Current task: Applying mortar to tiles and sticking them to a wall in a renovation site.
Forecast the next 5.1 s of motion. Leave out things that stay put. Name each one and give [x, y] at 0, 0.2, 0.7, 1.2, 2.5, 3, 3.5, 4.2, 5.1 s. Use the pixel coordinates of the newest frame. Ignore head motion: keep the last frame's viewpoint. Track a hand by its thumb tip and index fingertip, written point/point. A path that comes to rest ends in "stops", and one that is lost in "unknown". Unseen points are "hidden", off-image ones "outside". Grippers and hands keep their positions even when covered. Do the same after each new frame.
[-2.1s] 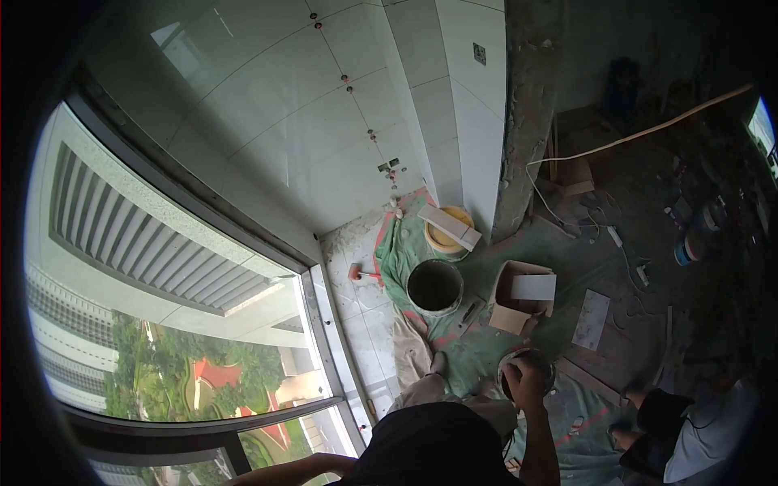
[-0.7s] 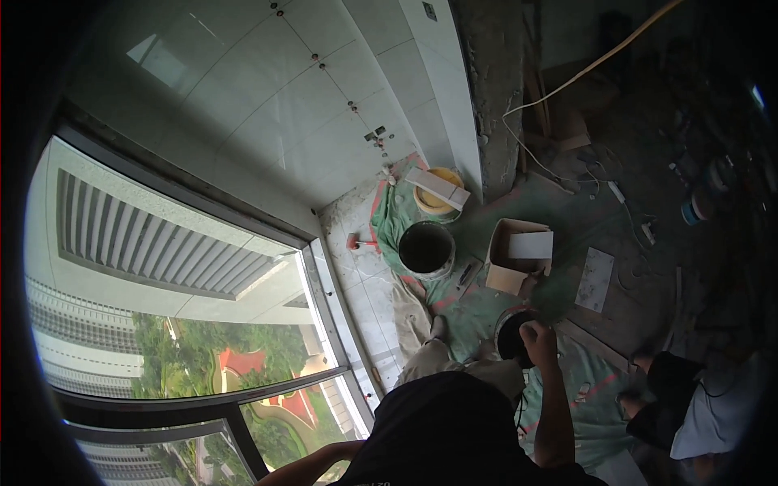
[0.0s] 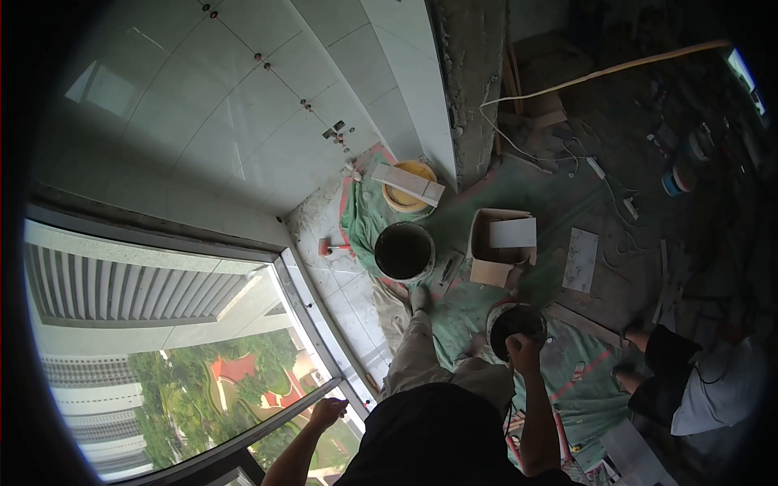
small rectangular tile: hidden hidden [413, 186] [409, 184] [430, 361] [452, 359] [431, 348] [443, 342] [493, 327]
flat-bladed trowel: hidden hidden [505, 348] [505, 348] [510, 353] [528, 344] [526, 342] [510, 347] [521, 361]
left hand: [349, 401]/[347, 408] [379, 351]/[375, 353] [417, 346]/[407, 338] [412, 339]/[403, 334] [429, 337]/[441, 348] [449, 339]/[463, 350] [427, 331]/[439, 337] [440, 323]/[452, 331] [485, 306]/[503, 315]
right hand: [506, 339]/[507, 339] [488, 322]/[489, 327] [427, 220]/[437, 205] [420, 201]/[419, 175] [508, 355]/[501, 363] [518, 358]/[522, 358] [515, 360]/[518, 364] [498, 357]/[500, 362] [481, 373]/[489, 370]

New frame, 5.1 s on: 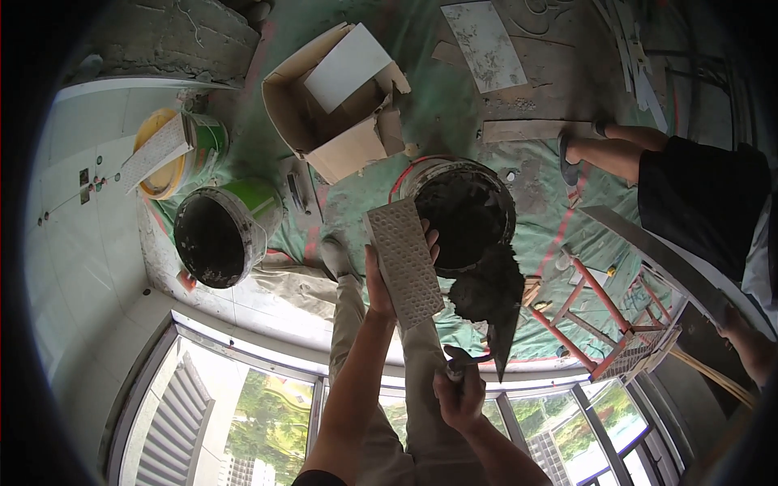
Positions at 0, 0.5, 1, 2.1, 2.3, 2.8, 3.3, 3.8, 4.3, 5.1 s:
small rectangular tile: [405, 262] [405, 263] [398, 272] [382, 294] [381, 332] outside outside outside outside hidden
flat-bladed trowel: [496, 318] [498, 311] [461, 296] [466, 276] [472, 336] [472, 297] [468, 190] outside outside hidden
left hand: [361, 243]/[411, 219] [360, 238]/[418, 220] [358, 241]/[416, 230] [342, 265]/[398, 255] [338, 300]/[397, 288] unknown
right hand: [437, 372]/[447, 356] [468, 350]/[468, 343] [464, 324]/[471, 317] [467, 310]/[467, 326] [476, 355]/[476, 369] [528, 292]/[523, 304] [515, 288]/[507, 265] outside unknown

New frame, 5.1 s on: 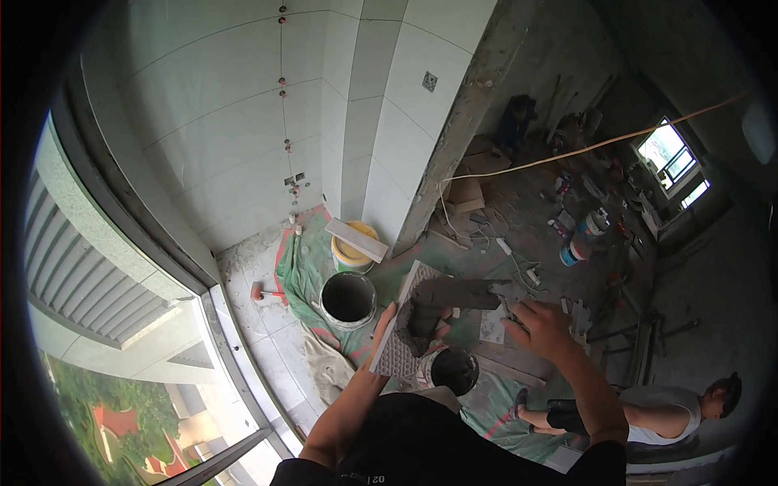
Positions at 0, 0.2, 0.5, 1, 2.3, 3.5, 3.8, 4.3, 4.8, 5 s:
small rectangular tile: [411, 323] [411, 323] [414, 328] [412, 337] [414, 325] [402, 303] [394, 291] [393, 296] [397, 308] [401, 310]
flat-bladed trowel: [466, 294] [465, 299] [468, 293] [449, 315] [448, 333] [424, 359] [441, 342] [427, 346] [434, 307] [440, 298]
left hand: [392, 303]/[430, 294] [397, 303]/[435, 294] [404, 307]/[441, 299] [405, 313]/[434, 306] [400, 302]/[429, 299] [383, 285]/[409, 277] [371, 274]/[400, 259] [366, 284]/[395, 267] [370, 296]/[393, 287] [372, 299]/[396, 290]
right hand: [504, 327]/[512, 313] [508, 326]/[513, 317] [502, 320]/[503, 320] [490, 334]/[498, 320] [486, 338]/[488, 360] [457, 377]/[459, 387] [475, 368]/[473, 380] [460, 372]/[468, 364] [458, 345]/[463, 343] [454, 337]/[464, 335]

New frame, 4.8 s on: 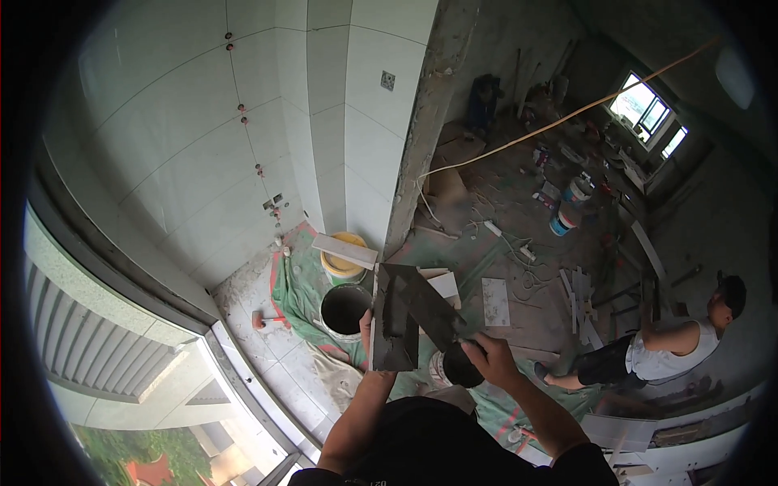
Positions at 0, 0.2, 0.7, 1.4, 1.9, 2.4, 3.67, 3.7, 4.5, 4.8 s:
small rectangular tile: [395, 318] [400, 320] [412, 325] [412, 325] [415, 319] [400, 307] [410, 315] [412, 315] [411, 321] [408, 316]
flat-bladed trowel: [432, 311] [436, 302] [460, 302] [462, 300] [445, 334] [428, 367] [446, 357] [447, 353] [449, 354] [462, 382]
left hand: [366, 312]/[387, 298] [369, 314]/[391, 301] [391, 317]/[421, 297] [385, 314]/[417, 297] [389, 308]/[416, 293] [378, 293]/[394, 278] [386, 306]/[407, 292] [387, 306]/[407, 292] [386, 312]/[405, 301] [383, 306]/[403, 290]
right hand: [462, 345]/[467, 341] [457, 338]/[467, 333] [499, 314]/[503, 335] [480, 330]/[486, 335] [477, 361]/[474, 374] [458, 392]/[461, 391] [485, 374]/[492, 370] [483, 370]/[490, 366] [485, 370]/[488, 387] [490, 399]/[503, 401]

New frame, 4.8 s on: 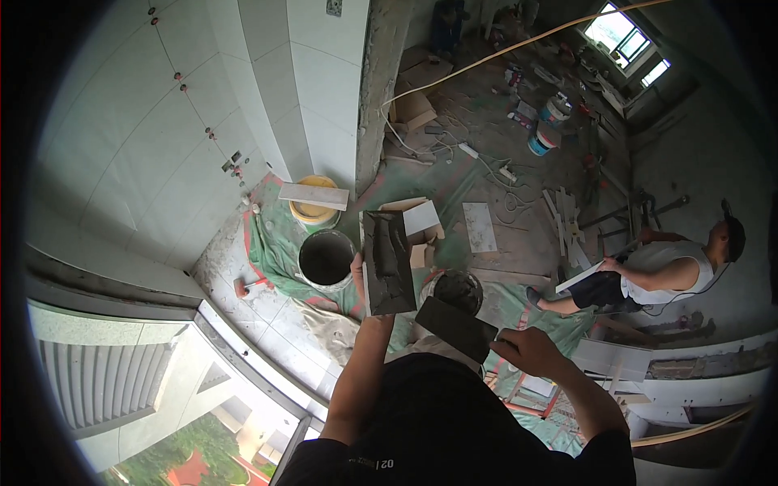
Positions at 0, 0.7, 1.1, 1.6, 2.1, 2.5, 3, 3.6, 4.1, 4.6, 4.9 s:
small rectangular tile: [388, 262] [382, 266] [377, 265] [397, 269] [401, 294] [406, 301] [373, 299] [326, 322] [320, 349] [386, 320] [414, 301]
flat-bladed trowel: [458, 329] [451, 331] [449, 327] [449, 314] [485, 276] [454, 261] [473, 269] [436, 280] [441, 311] [476, 323] [472, 320]
left hand: [359, 255]/[379, 233] [356, 256]/[372, 233] [349, 256]/[364, 231] [368, 260]/[395, 235] [375, 280]/[414, 253] [388, 287]/[424, 265] [347, 288]/[377, 263] [298, 321]/[320, 286] [292, 349]/[316, 321] [371, 310]/[387, 308] [402, 293]/[414, 292]
right hand: [490, 347]/[504, 347] [483, 348]/[497, 341] [484, 343]/[495, 341] [482, 331]/[486, 331] [507, 303]/[500, 316] [492, 287]/[501, 302] [493, 285]/[489, 304] [454, 278]/[458, 292] [460, 316]/[462, 330] [481, 340]/[489, 339] [479, 334]/[486, 333]

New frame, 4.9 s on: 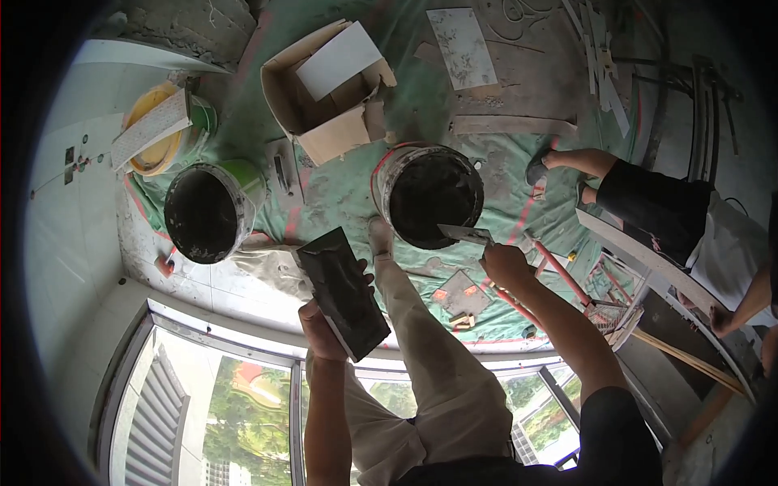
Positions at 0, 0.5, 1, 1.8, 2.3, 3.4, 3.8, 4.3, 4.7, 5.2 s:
small rectangular tile: [343, 294] [349, 268] [355, 249] [348, 261] [346, 264] [366, 228] [369, 239] [371, 285] [326, 325] [260, 352]
flat-bladed trowel: [466, 234] [434, 251] [522, 281] [459, 232] [434, 237] [455, 280] [466, 249] [459, 230] [406, 314] hidden
left hand: [312, 298]/[342, 258] [321, 255]/[353, 240] [325, 237]/[361, 222] [318, 246]/[354, 233] [317, 252]/[351, 236] [330, 219]/[368, 198] [335, 228]/[375, 210] [338, 273]/[375, 251] [296, 327]/[329, 298] [245, 352]/[266, 342]
right hand: [479, 263]/[490, 258] [446, 276]/[452, 284] [451, 338]/[450, 331] [467, 271]/[477, 270] [438, 259]/[444, 273] [439, 332]/[439, 332] [461, 295]/[466, 279] [471, 260]/[467, 245] [349, 269]/[341, 249] [215, 346]/[206, 331]

